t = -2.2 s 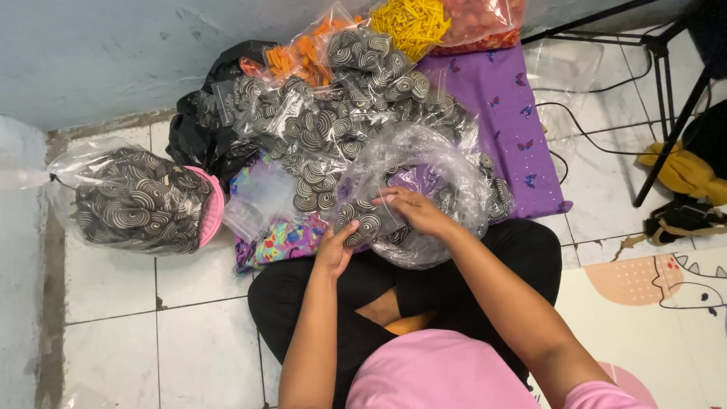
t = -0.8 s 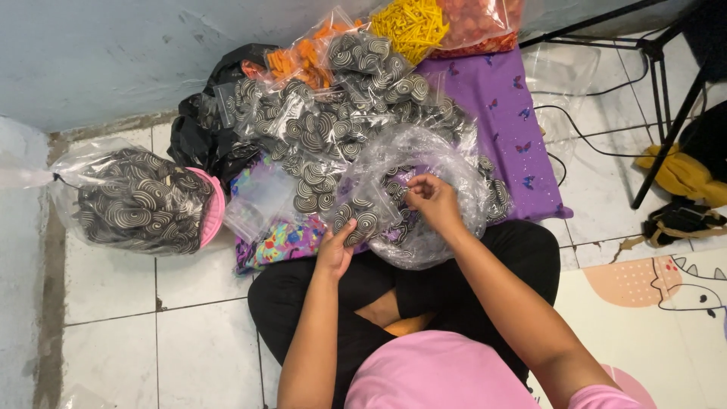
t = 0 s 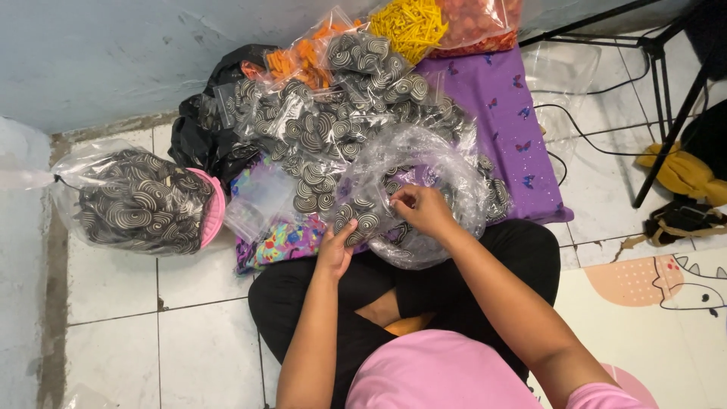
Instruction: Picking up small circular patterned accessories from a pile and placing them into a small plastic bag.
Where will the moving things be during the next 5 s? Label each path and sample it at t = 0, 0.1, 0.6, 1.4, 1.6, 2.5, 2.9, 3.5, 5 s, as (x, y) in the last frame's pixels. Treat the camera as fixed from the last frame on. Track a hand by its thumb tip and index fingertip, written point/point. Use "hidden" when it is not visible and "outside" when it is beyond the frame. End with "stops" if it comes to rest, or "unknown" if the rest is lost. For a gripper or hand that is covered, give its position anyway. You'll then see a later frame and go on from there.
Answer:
black-and-white spiral disc: hidden hidden (416, 202) (399, 196) (391, 197) hidden hidden hidden hidden
right hand: (393, 206)/(392, 203) (395, 201)/(389, 202) (413, 214)/(412, 194) (401, 193)/(406, 187) (390, 196)/(393, 189) (392, 193)/(394, 192) (393, 190)/(394, 189) (385, 209)/(381, 206) (387, 215)/(386, 211)

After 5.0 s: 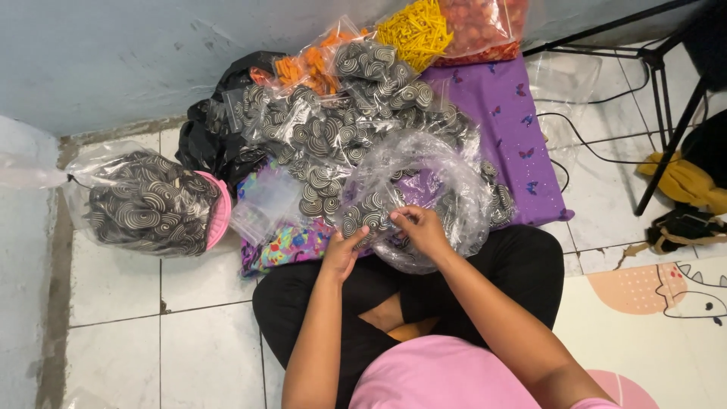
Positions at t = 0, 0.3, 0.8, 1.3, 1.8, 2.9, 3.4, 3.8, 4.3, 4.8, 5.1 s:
small zip bag full of spiral pieces: (370, 212) (371, 213) (367, 215) (368, 215) (366, 215) (364, 223) (360, 239) (362, 242) (360, 215) (360, 205) (360, 207)
black-and-white spiral disc: hidden hidden hidden (400, 195) (394, 210) hidden hidden hidden hidden hidden hidden
left hand: (370, 225)/(364, 213) (372, 227)/(367, 218) (363, 226)/(358, 217) (365, 228)/(359, 219) (365, 228)/(358, 218) (363, 238)/(359, 229) (353, 258)/(351, 253) (358, 258)/(356, 253) (349, 222)/(342, 206) (363, 198)/(352, 170) (367, 191)/(365, 181)
right hand: (393, 219)/(393, 215) (399, 216)/(396, 205) (408, 211)/(394, 200) (407, 199)/(408, 194) (397, 208)/(394, 205) (398, 228)/(397, 209) (397, 251)/(396, 253) (394, 240)/(396, 250) (389, 204)/(389, 212) (377, 204)/(378, 204) (372, 202)/(374, 201)

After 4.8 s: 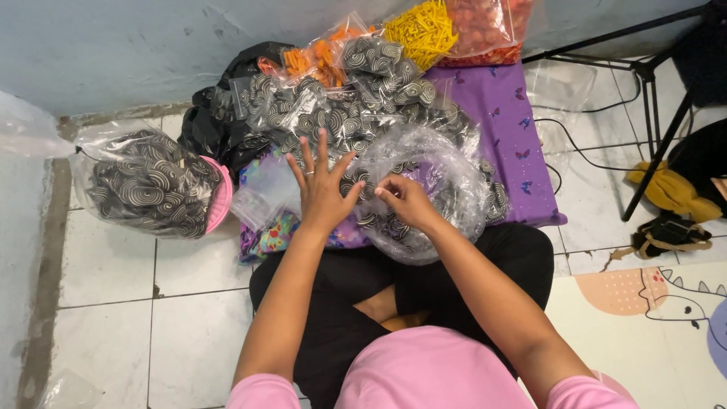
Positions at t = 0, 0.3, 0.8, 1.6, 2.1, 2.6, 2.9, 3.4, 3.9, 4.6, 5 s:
small zip bag full of spiral pieces: (359, 191) (358, 194) (359, 195) (327, 184) (311, 185) stops
left hand: (363, 183)/(353, 154) (366, 177)/(365, 168) (366, 185)/(367, 181) (310, 162)/(310, 159) (364, 220)/(343, 201) (379, 226)/(359, 197) (384, 225)/(364, 190) (388, 239)/(345, 230) (404, 235)/(389, 213) (395, 232)/(398, 212) (355, 227)/(353, 218)
right hand: (376, 190)/(377, 190) (371, 189)/(373, 188) (368, 189)/(370, 190) (383, 201)/(384, 201) (426, 222)/(427, 214) (422, 230)/(426, 224) (426, 223)/(436, 221) (445, 237)/(450, 193) (418, 230)/(416, 202) (423, 235)/(436, 233) (419, 222)/(425, 222)

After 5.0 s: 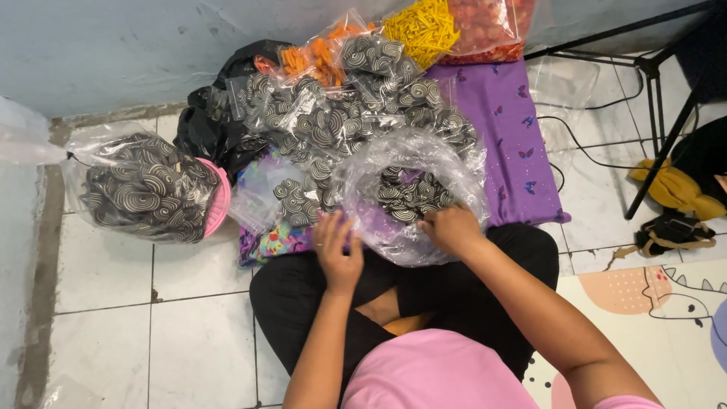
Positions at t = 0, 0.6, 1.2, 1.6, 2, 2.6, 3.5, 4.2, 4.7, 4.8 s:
small clear zip bag: hidden (259, 210) (313, 207) (360, 214) (360, 216) (359, 219) (348, 228) (362, 253) (368, 254) (368, 253)
left hand: (357, 232)/(354, 223) (266, 231)/(262, 227) (327, 242)/(326, 240) (370, 243)/(371, 239) (369, 246)/(371, 239) (369, 247)/(371, 240) (380, 251)/(380, 253) (378, 269)/(359, 224) (393, 265)/(362, 223) (386, 262)/(364, 228)
right hand: (421, 226)/(427, 225) (420, 228)/(424, 222) (373, 239)/(371, 219) (379, 232)/(376, 218) (377, 236)/(375, 221) (376, 236)/(371, 226) (378, 241)/(375, 230) (372, 259)/(370, 259) (369, 263)/(362, 244) (371, 267)/(365, 244)

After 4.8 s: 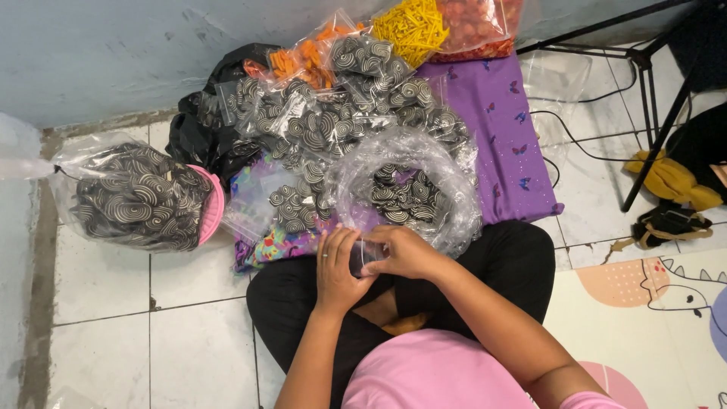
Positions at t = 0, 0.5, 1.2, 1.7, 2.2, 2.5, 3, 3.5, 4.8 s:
small clear zip bag: (363, 256) (354, 248) (359, 233) (364, 227) (349, 227) (349, 229) (333, 230) (334, 231) (350, 228)
black-and-white spiral disc: hidden hidden (388, 207) (361, 225) (339, 242) (341, 244) (328, 246) (330, 248) (338, 250)
black-and-white spiral disc: hidden hidden hidden hidden hidden hidden hidden (408, 212) (357, 236)
left hand: (381, 264)/(358, 230) (380, 259)/(342, 226) (381, 251)/(347, 216) (377, 242)/(353, 204) (364, 232)/(300, 202) (337, 237)/(339, 230) (321, 235)/(319, 233) (322, 235)/(321, 232) (333, 234)/(334, 233)
right hand: (366, 270)/(360, 247) (388, 208)/(375, 192) (395, 213)/(393, 199) (379, 220)/(378, 211) (378, 224)/(369, 219) (379, 222)/(369, 219) (394, 234)/(392, 216) (407, 208)/(403, 203) (383, 232)/(379, 226)

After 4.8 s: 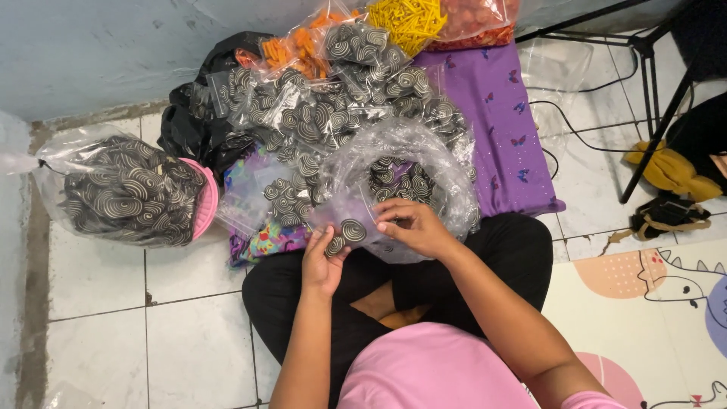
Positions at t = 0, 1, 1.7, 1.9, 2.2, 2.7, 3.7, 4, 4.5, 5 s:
small clear zip bag: (345, 223) (348, 225) (348, 223) (349, 224) (349, 224) (351, 227) (356, 240) (355, 243) (355, 236) (348, 231)
black-and-white spiral disc: (334, 244) (343, 249) (345, 245) (348, 245) (349, 246) (351, 247) (349, 259) (348, 260) (350, 257) (340, 253)
black-and-white spiral disc: (353, 231) (356, 237) (354, 230) (356, 219) (354, 221) (350, 224) (350, 232) (348, 234) (347, 238) (332, 238)
left hand: (329, 229)/(330, 227) (351, 236)/(348, 234) (354, 233)/(346, 230) (352, 230)/(348, 230) (346, 226)/(348, 225) (348, 227)/(350, 229) (341, 228)/(345, 222) (340, 228)/(344, 226) (350, 232)/(345, 218) (336, 234)/(338, 234)
right hand: (378, 226)/(375, 220) (369, 236)/(367, 224) (370, 238)/(371, 234) (369, 233)/(368, 223) (373, 235)/(370, 226) (374, 234)/(368, 219) (388, 239)/(365, 221) (381, 241)/(363, 228) (384, 237)/(369, 239) (383, 242)/(364, 237)

